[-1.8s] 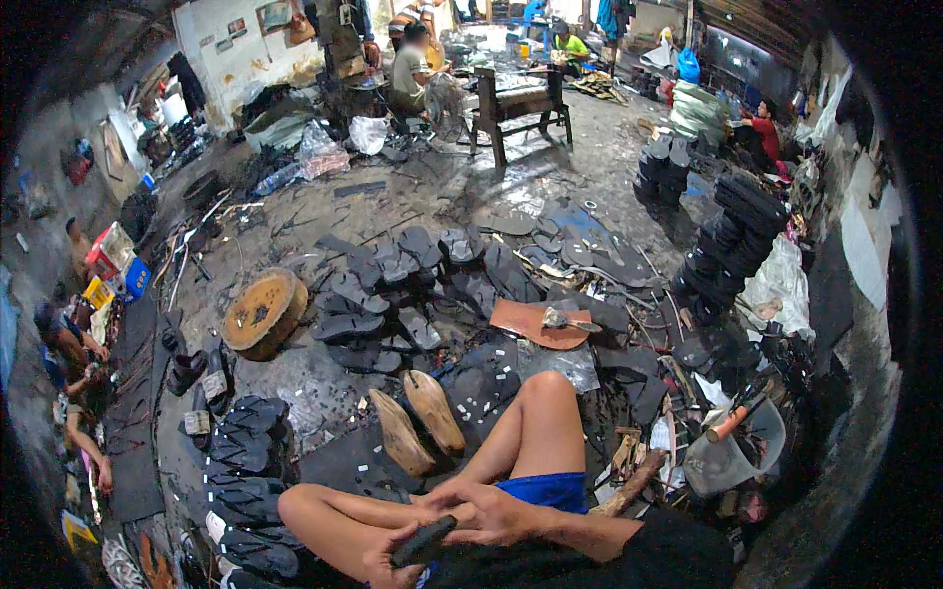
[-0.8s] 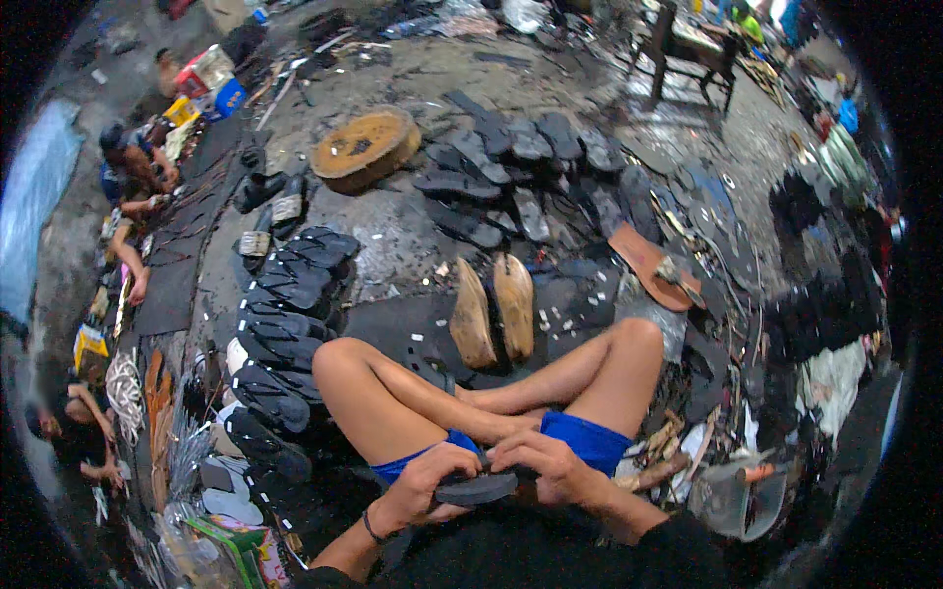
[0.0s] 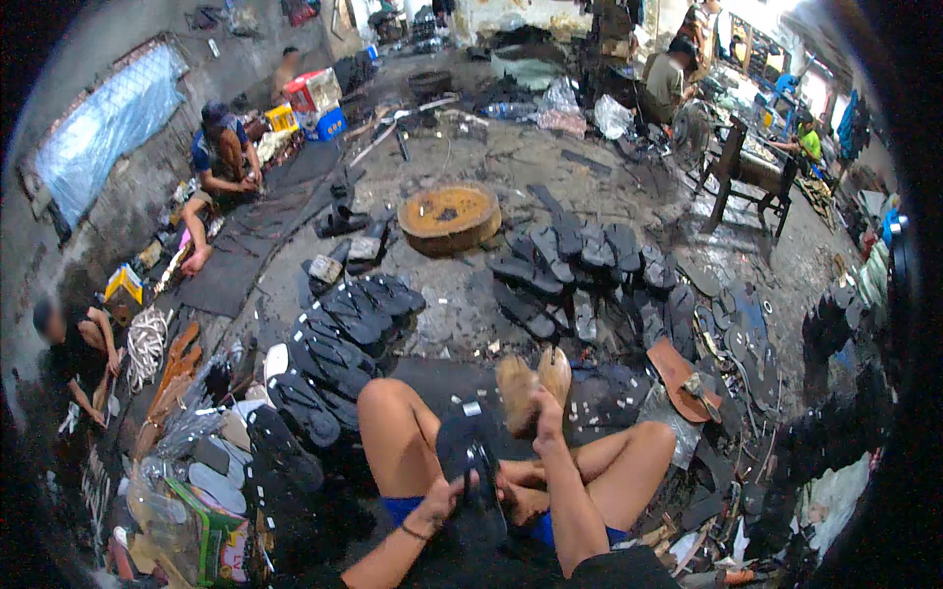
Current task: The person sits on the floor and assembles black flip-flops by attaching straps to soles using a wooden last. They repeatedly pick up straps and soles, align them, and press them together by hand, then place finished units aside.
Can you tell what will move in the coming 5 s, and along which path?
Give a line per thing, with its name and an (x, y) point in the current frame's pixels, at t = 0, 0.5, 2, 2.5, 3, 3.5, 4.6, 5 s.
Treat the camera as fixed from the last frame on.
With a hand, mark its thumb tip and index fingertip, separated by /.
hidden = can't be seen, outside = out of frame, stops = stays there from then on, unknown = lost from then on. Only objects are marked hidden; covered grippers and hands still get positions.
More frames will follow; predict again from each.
wooden shoe last: (517, 395) (487, 495) (465, 416) (457, 445) (452, 494) (500, 454) (530, 449) hidden
black flip-flop: (471, 468) (427, 414) (461, 399) (439, 424) (484, 477) (473, 437) (501, 447) (496, 479)
left hand: (474, 475)/(492, 470) (415, 421)/(454, 420) (497, 445)/(434, 422) (460, 455)/(413, 418) (420, 556)/(444, 486) (498, 493)/(466, 441) (456, 512)/(463, 487) (468, 528)/(460, 495)
right hand: (533, 397)/(531, 389) (522, 517)/(520, 493) (477, 477)/(489, 433) (487, 507)/(482, 471) (493, 539)/(466, 542) (497, 511)/(469, 485) (516, 510)/(539, 449) (466, 526)/(485, 496)

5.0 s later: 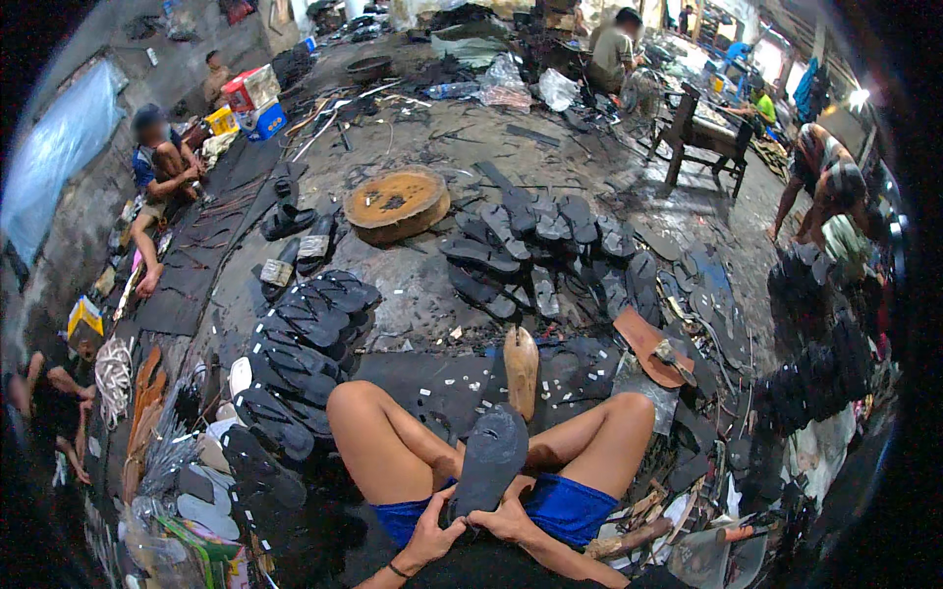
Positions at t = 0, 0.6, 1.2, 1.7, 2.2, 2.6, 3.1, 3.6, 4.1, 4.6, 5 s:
wooden shoe last: hidden hidden (484, 444) (471, 403) (460, 367) stops
black flip-flop: (489, 465) (493, 465) (402, 384) (451, 428) (438, 402) (287, 389) stops
black flip-flop: (482, 292) (482, 292) (482, 292) (482, 292) (482, 292) (482, 292) (475, 300) (489, 479) (483, 496) (479, 489) (465, 464)
left hand: (467, 520)/(455, 486) (461, 514)/(462, 490) (374, 358)/(402, 380) (415, 394)/(477, 386) (450, 409)/(424, 378) (273, 413)/(231, 402) (382, 408)/(362, 385) (472, 499)/(477, 466) (471, 527)/(484, 494) (467, 519)/(473, 497) (453, 485)/(446, 458)
right hand: (464, 518)/(479, 482) (470, 514)/(484, 478) (511, 475)/(506, 450) (502, 373)/(496, 340) (479, 341)/(485, 301) (494, 337)/(503, 326) (492, 335)/(494, 318) (524, 495)/(530, 458) (521, 525)/(497, 497) (510, 525)/(498, 497) (491, 470)/(486, 428)

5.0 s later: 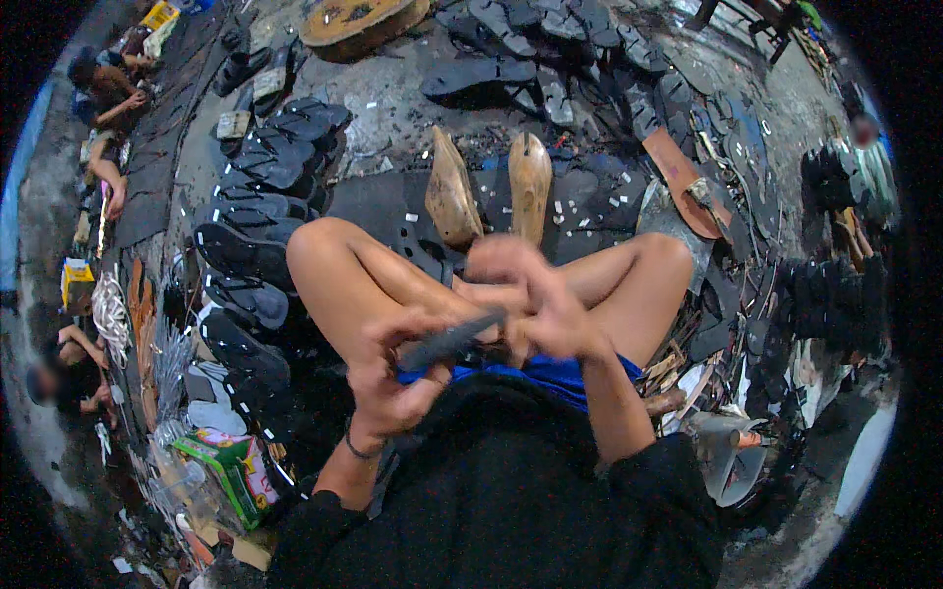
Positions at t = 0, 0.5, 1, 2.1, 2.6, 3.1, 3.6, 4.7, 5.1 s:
wooden shoe last: (529, 186) (538, 221) (419, 328) (451, 310) (405, 305) (443, 383) (427, 286) (580, 401) (555, 359)
black flip-flop: (449, 342) (453, 313) (394, 320) (426, 263) (381, 254) (486, 336) (377, 252) (549, 360) (541, 261)
left hand: (441, 358)/(426, 324) (456, 312)/(481, 298) (375, 323)/(428, 296) (408, 342)/(461, 286) (352, 358)/(422, 285) (387, 493)/(430, 360) (476, 379)/(391, 274) (498, 434)/(494, 459) (476, 378)/(471, 314)
right hand: (491, 331)/(483, 271) (563, 248)/(551, 230) (450, 389)/(462, 328) (436, 332)/(464, 269) (482, 371)/(483, 315) (509, 420)/(485, 415) (473, 417)/(505, 324) (630, 444)/(575, 379) (537, 366)/(545, 301)

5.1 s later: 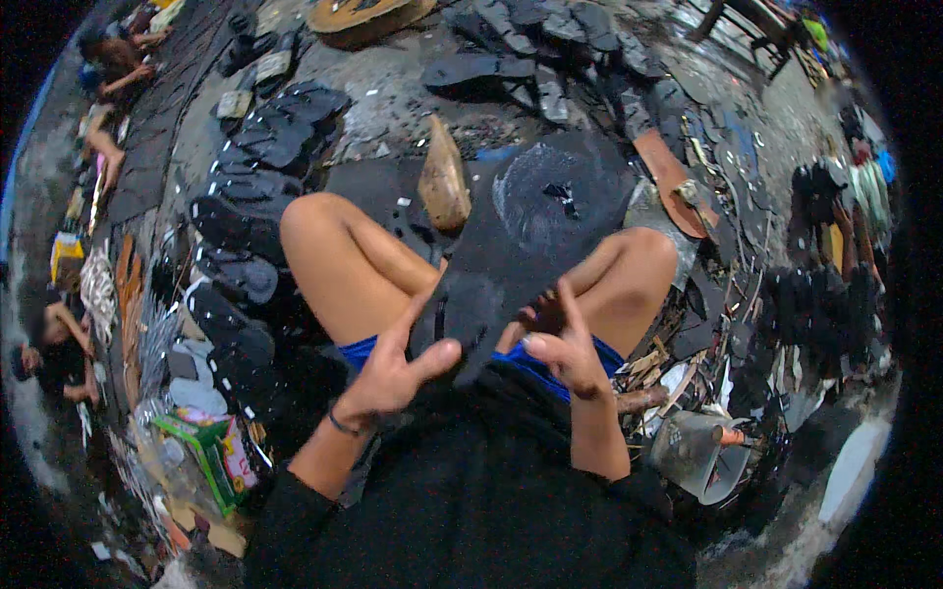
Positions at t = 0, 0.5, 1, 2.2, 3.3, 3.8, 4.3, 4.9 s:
wooden shoe last: (538, 335) (498, 270) (448, 195) hidden (488, 195) stops
black flip-flop: (523, 243) (477, 277) (402, 196) (462, 239) (301, 145) stops
black flip-flop: (479, 71) (479, 71) (479, 71) (479, 71) (479, 71) (479, 71) (419, 179) (452, 370)
left hand: (458, 352)/(454, 292) (431, 338)/(432, 303) (317, 198)/(402, 156) (431, 216)/(496, 220) (286, 143)/(238, 154) (445, 215)/(436, 180) (399, 195)/(370, 161) (443, 389)/(453, 350)
right hand: (519, 343)/(526, 283) (443, 338)/(472, 279) (465, 313)/(517, 226) (449, 165)/(455, 146) (492, 204)/(495, 192) (512, 107)/(520, 92) (484, 265)/(486, 230) (496, 386)/(471, 336)

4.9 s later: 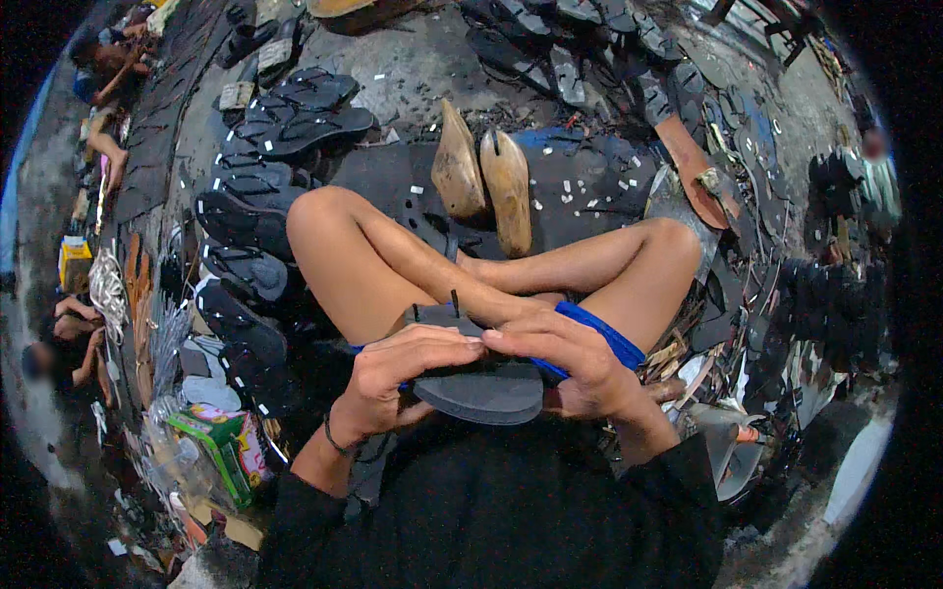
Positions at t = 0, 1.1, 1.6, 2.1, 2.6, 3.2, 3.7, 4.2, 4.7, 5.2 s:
wooden shoe last: (457, 165) (457, 165) (455, 148) (491, 324) (418, 279) (445, 179) (459, 198) (461, 350) (420, 308) (514, 321)
black flip-flop: (474, 380) (436, 362) (448, 297) (388, 216) (387, 273) (419, 165) (437, 165) (518, 326) (473, 277) (497, 293)
left hand: (463, 393)/(475, 354) (413, 366)/(415, 340) (465, 318)/(469, 281) (388, 241)/(432, 221) (374, 287)/(425, 262) (465, 211)/(429, 173) (453, 203)/(454, 184) (416, 493)/(447, 308) (464, 417)/(453, 302) (448, 346)/(448, 301)
right hand: (518, 389)/(494, 340) (464, 332)/(448, 291) (449, 184)/(467, 146) (535, 363)/(529, 316) (433, 336)/(449, 283) (458, 280)/(496, 198) (469, 318)/(509, 235) (527, 385)/(502, 398) (466, 372)/(450, 338) (534, 359)/(503, 335)

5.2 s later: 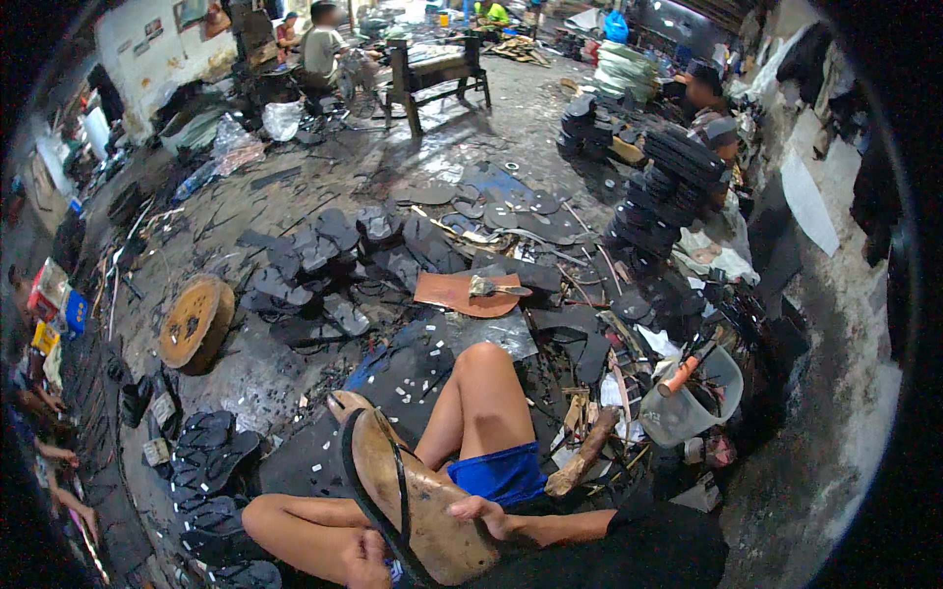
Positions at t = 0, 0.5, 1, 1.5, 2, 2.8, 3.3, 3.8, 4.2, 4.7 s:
wooden shoe last: (420, 504) (433, 504) (400, 500) hidden hidden hidden hidden (345, 477) (385, 408) hidden
black flip-flop: (376, 501) (385, 500) (361, 479) (402, 505) (411, 498) (415, 495) (405, 491) (333, 495) (311, 495) (371, 470)
left hand: (376, 546)/(365, 523) (400, 560)/(415, 547) (385, 553)/(371, 527) (408, 556)/(390, 532) (411, 551)/(400, 531) (416, 553)/(402, 527) (419, 555)/(396, 529) (280, 498)/(298, 463) (267, 487)/(302, 452) (393, 500)/(377, 480)
right hand: (451, 514)/(427, 516) (468, 524)/(434, 524) (400, 540)/(393, 479) (419, 551)/(409, 515) (428, 548)/(410, 515) (433, 541)/(416, 506) (429, 545)/(410, 498) (390, 512)/(379, 464) (397, 427)/(394, 401) (342, 402)/(329, 387)

